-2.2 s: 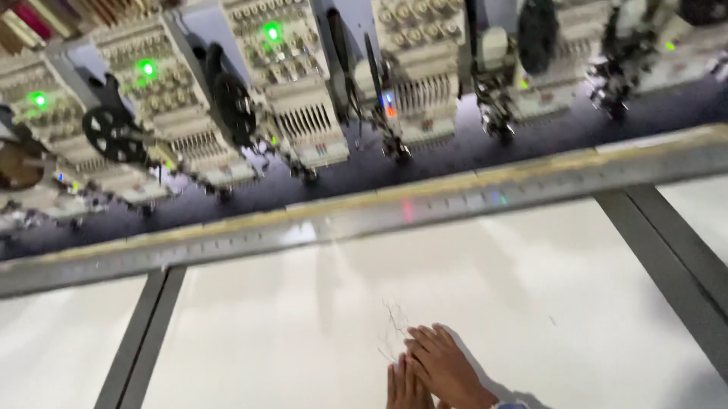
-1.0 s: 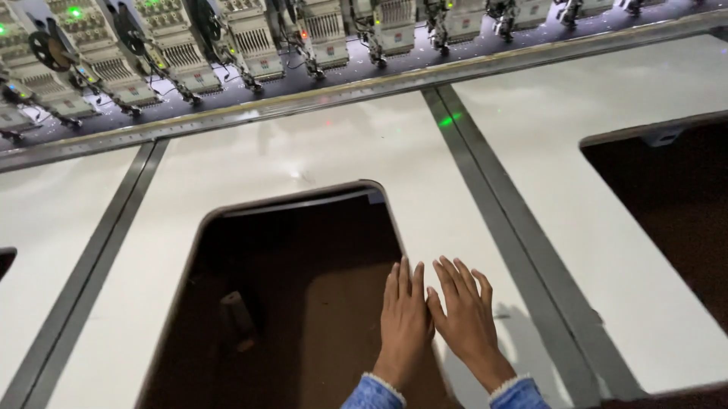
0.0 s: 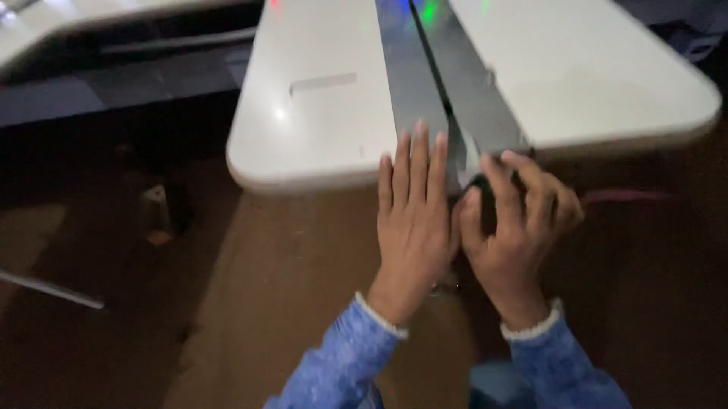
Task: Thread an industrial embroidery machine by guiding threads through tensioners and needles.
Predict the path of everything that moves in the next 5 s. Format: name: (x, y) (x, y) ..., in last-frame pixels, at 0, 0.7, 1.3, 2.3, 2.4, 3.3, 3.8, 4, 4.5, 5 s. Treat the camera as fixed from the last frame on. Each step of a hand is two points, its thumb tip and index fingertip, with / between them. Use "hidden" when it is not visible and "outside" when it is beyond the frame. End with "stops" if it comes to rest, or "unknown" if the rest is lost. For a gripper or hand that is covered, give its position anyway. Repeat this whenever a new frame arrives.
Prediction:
left hand: (474, 189)/(442, 136) (451, 209)/(448, 155) (440, 193)/(445, 152) (432, 146)/(432, 82) (432, 118)/(427, 56) outside outside outside outside outside
right hand: (480, 189)/(485, 163) (464, 226)/(482, 193) (488, 186)/(508, 150) (462, 110)/(463, 54) (457, 81)/(460, 16) outside outside outside outside (200, 15)/(214, 9)

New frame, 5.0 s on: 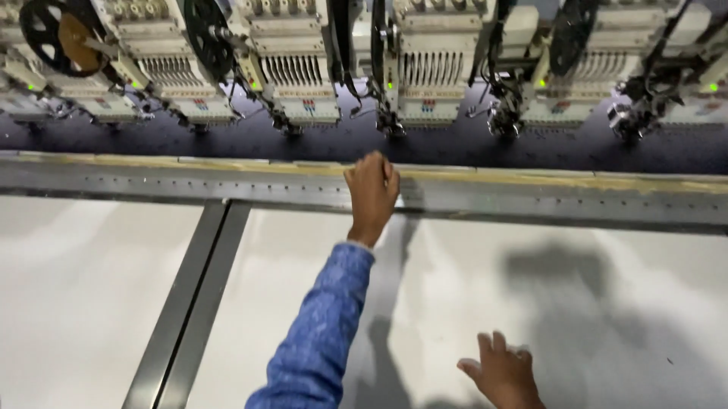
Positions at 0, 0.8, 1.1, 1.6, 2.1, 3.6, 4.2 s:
left hand: (385, 172)/(386, 178) (383, 84)/(383, 80) (365, 67)/(368, 55) (370, 36)/(374, 28) (365, 39)/(367, 33) (194, 30)/(205, 28) (427, 125)/(442, 120)
right hand: (461, 357)/(480, 343) (365, 45)/(364, 15) (363, 49)/(366, 19) (370, 49)/(366, 22) (366, 41)/(364, 17) (177, 39)/(172, 15) (434, 123)/(432, 108)

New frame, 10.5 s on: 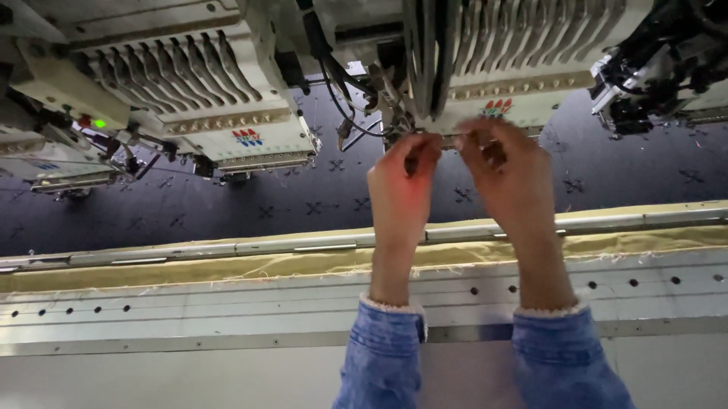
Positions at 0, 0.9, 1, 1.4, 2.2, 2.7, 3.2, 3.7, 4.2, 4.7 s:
thin embroidery thread: (448, 140) (462, 138) (464, 122) (465, 100) (446, 166) (438, 153) (439, 145) (445, 150) (442, 147) (439, 145)
left hand: (437, 144)/(439, 136) (442, 164)/(452, 162) (447, 169)/(456, 167) (452, 173)/(461, 167) (444, 164)/(446, 165) (429, 158)/(431, 171) (421, 143)/(426, 160) (435, 151)/(444, 161) stops
right hand: (460, 148)/(461, 137) (475, 125)/(471, 115) (488, 78)/(482, 70) (493, 16)/(480, 28) (454, 187)/(435, 175) (450, 150)/(448, 143) (462, 132)/(460, 125) (461, 133)/(461, 125) (448, 143)/(449, 139) (448, 137)/(452, 134)

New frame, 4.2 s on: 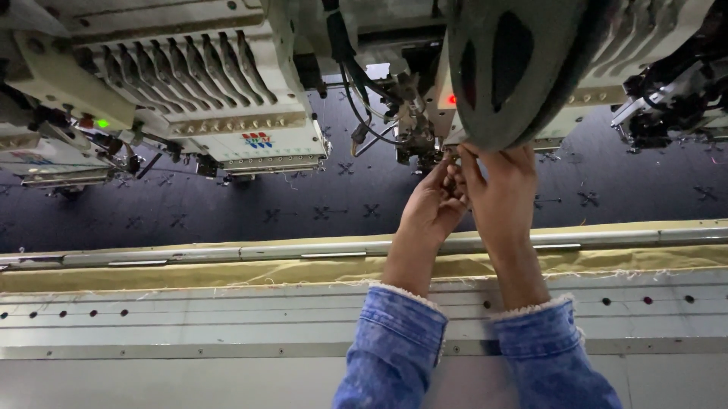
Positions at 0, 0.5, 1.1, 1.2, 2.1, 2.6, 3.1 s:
thin embroidery thread: (455, 152) (452, 150) (453, 150) (453, 150) (438, 181) (458, 155) (450, 150)
left hand: (445, 156)/(451, 168) (444, 156)/(449, 163) (448, 154)/(453, 167) (447, 154)/(452, 166) (424, 166)/(423, 170) (447, 151)/(454, 163) (449, 151)/(439, 171)
right hand: (464, 149)/(465, 145) (464, 143)/(469, 141) (460, 145)/(464, 143) (461, 146)/(465, 144) (445, 183)/(445, 178) (471, 160)/(471, 150) (469, 172)/(461, 144)

